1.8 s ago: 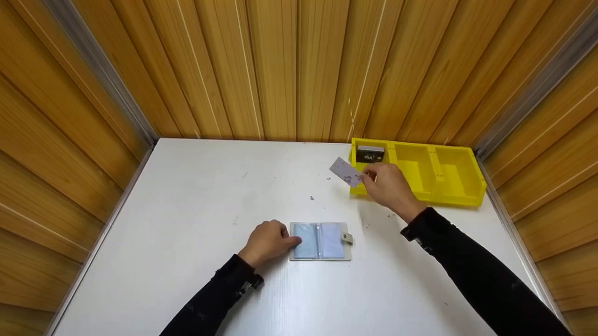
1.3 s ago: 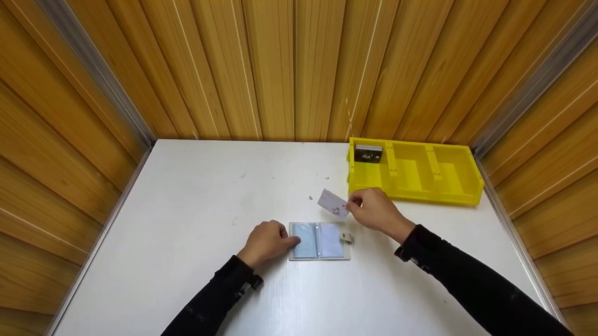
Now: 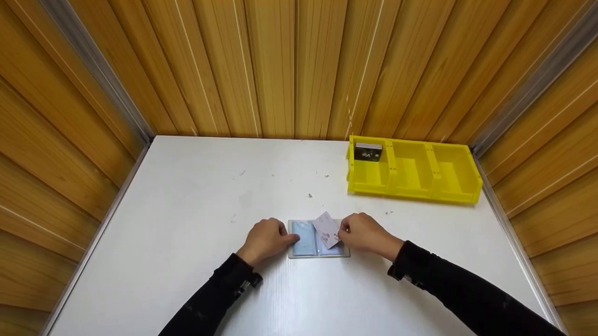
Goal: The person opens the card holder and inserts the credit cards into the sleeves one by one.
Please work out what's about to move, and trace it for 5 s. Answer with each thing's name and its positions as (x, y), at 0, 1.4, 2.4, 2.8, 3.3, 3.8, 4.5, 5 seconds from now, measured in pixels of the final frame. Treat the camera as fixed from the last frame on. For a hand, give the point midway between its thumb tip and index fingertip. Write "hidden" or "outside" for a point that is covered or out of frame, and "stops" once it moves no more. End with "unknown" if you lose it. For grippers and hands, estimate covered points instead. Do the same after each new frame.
pale pink patterned credit card: (327, 230) (320, 235) (309, 235) (306, 235) (306, 236) (305, 236) (305, 236) (310, 236)
right hand: (347, 240) (340, 247) (329, 250) (326, 249) (324, 247) (323, 242) (324, 241) (334, 227)

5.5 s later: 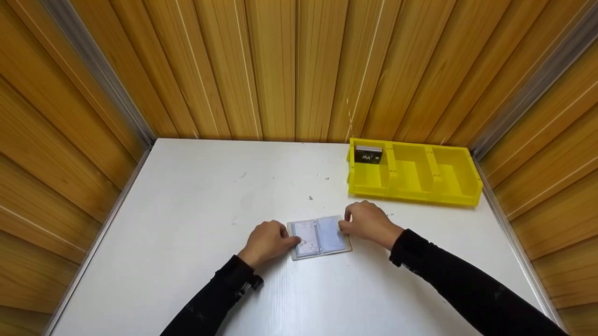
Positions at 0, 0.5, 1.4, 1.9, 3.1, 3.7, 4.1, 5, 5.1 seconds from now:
beige card holder with clear sleeves: (319, 237) (320, 238) (325, 237) (330, 234) (317, 225) (318, 243) (318, 235) stops
left hand: (298, 246) (298, 246) (287, 236) (289, 228) stops
right hand: (349, 229) (348, 238) (372, 227) (363, 220) (296, 244) (305, 233) (330, 222) (329, 233) (328, 231)

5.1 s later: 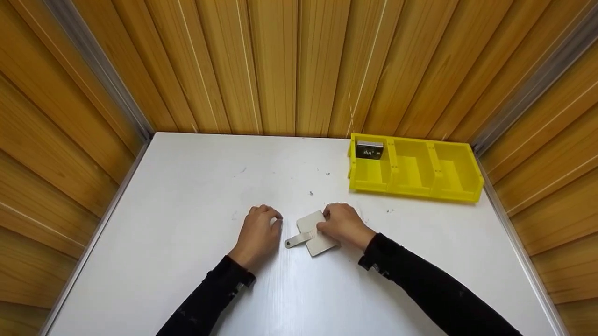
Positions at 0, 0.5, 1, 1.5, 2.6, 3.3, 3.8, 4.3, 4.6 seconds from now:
beige card holder with clear sleeves: (317, 233) (324, 230) (340, 195) (324, 211) (316, 230) stops
left hand: (286, 223) (285, 224) (288, 224) (289, 223) (295, 227) (311, 235) stops
right hand: (329, 227) (336, 219) (346, 196) (331, 215) (326, 223) (341, 242) (340, 244) (339, 246) (345, 236)

